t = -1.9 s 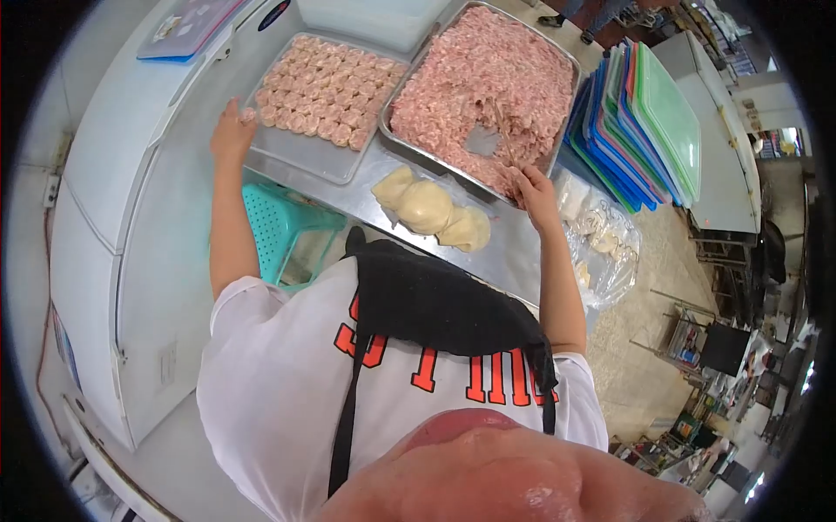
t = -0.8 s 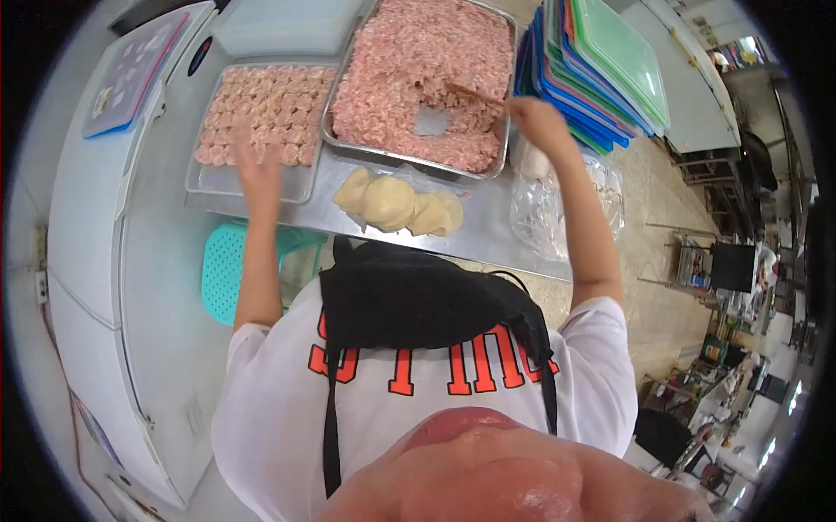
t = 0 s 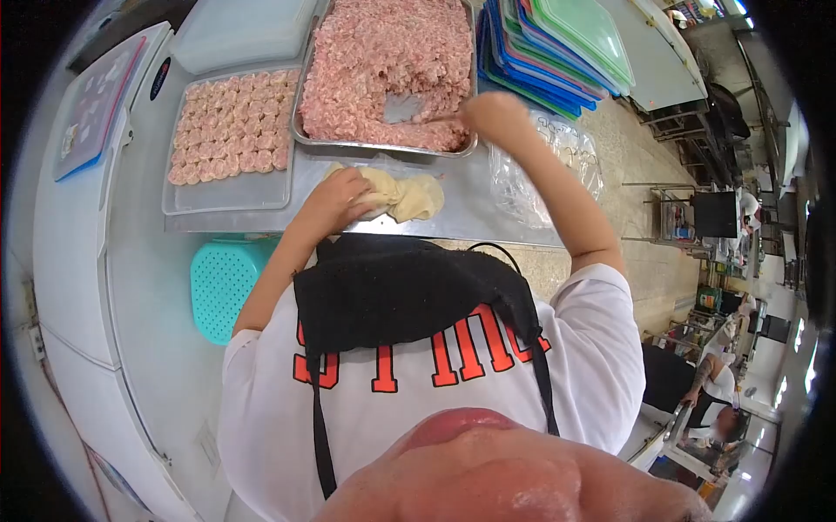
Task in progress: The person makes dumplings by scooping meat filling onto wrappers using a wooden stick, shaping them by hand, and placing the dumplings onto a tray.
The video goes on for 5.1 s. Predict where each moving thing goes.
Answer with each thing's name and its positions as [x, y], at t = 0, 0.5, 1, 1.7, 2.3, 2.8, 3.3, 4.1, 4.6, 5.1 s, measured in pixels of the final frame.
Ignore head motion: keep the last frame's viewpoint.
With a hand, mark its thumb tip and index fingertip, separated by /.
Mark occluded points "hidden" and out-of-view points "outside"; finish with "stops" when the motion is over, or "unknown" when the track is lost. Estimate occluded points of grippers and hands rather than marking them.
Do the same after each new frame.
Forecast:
wooden stick: [441, 116] [465, 102] [450, 95] [415, 126] [395, 107] [389, 98] [434, 112] [432, 130] [413, 120] [458, 106]
round dumpling wrapper: hidden [426, 196] [421, 183] [328, 131] [346, 85] [352, 83] [385, 90] [373, 104] [377, 103] [393, 112]
left hand: [371, 208]/[370, 185] [423, 213]/[428, 198] [423, 180]/[421, 178] [313, 115]/[321, 104] [308, 60]/[339, 49] [325, 47]/[361, 51] [402, 103]/[409, 73] [384, 116]/[377, 97] [394, 124]/[392, 104] [421, 120]/[409, 99]
right hand: [472, 112]/[476, 115] [486, 100]/[489, 104] [473, 102]/[475, 105] [427, 129]/[433, 134] [429, 121]/[431, 115] [433, 123]/[431, 109] [458, 122]/[443, 124] [464, 146]/[464, 140] [458, 138]/[451, 124] [497, 128]/[494, 122]

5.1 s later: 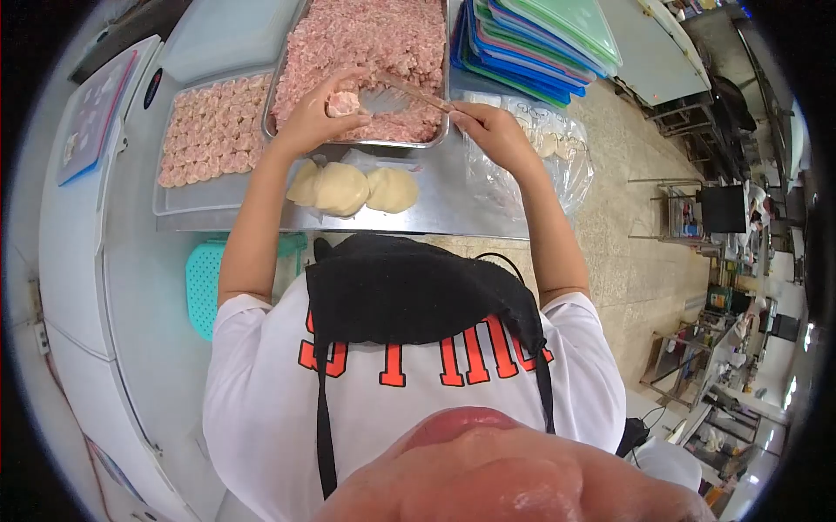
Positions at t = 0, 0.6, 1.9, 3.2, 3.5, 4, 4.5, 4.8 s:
wooden stick: [415, 93] [377, 114] hidden [386, 83] [385, 84] [389, 76] [399, 48] [371, 53]
round dumpling wrapper: [344, 104] [306, 118] [255, 170] [255, 173] [255, 173] [255, 173] [255, 173] hidden
round dumpling wrapper: hidden hidden hidden [405, 189] [397, 187] [359, 157] [310, 175] [264, 169]
left hand: [371, 109]/[361, 90] [326, 134]/[319, 106] [257, 176]/[249, 144] [396, 188]/[395, 182] [388, 177]/[388, 172] [344, 137]/[356, 131] [309, 158]/[320, 152] [252, 161]/[264, 148]
right hand: [457, 112]/[457, 107] [423, 127]/[419, 112] [415, 114]/[412, 109] [410, 110]/[408, 112] [406, 108]/[408, 115] [402, 103]/[405, 109] [425, 51]/[437, 58] [386, 55]/[395, 60]

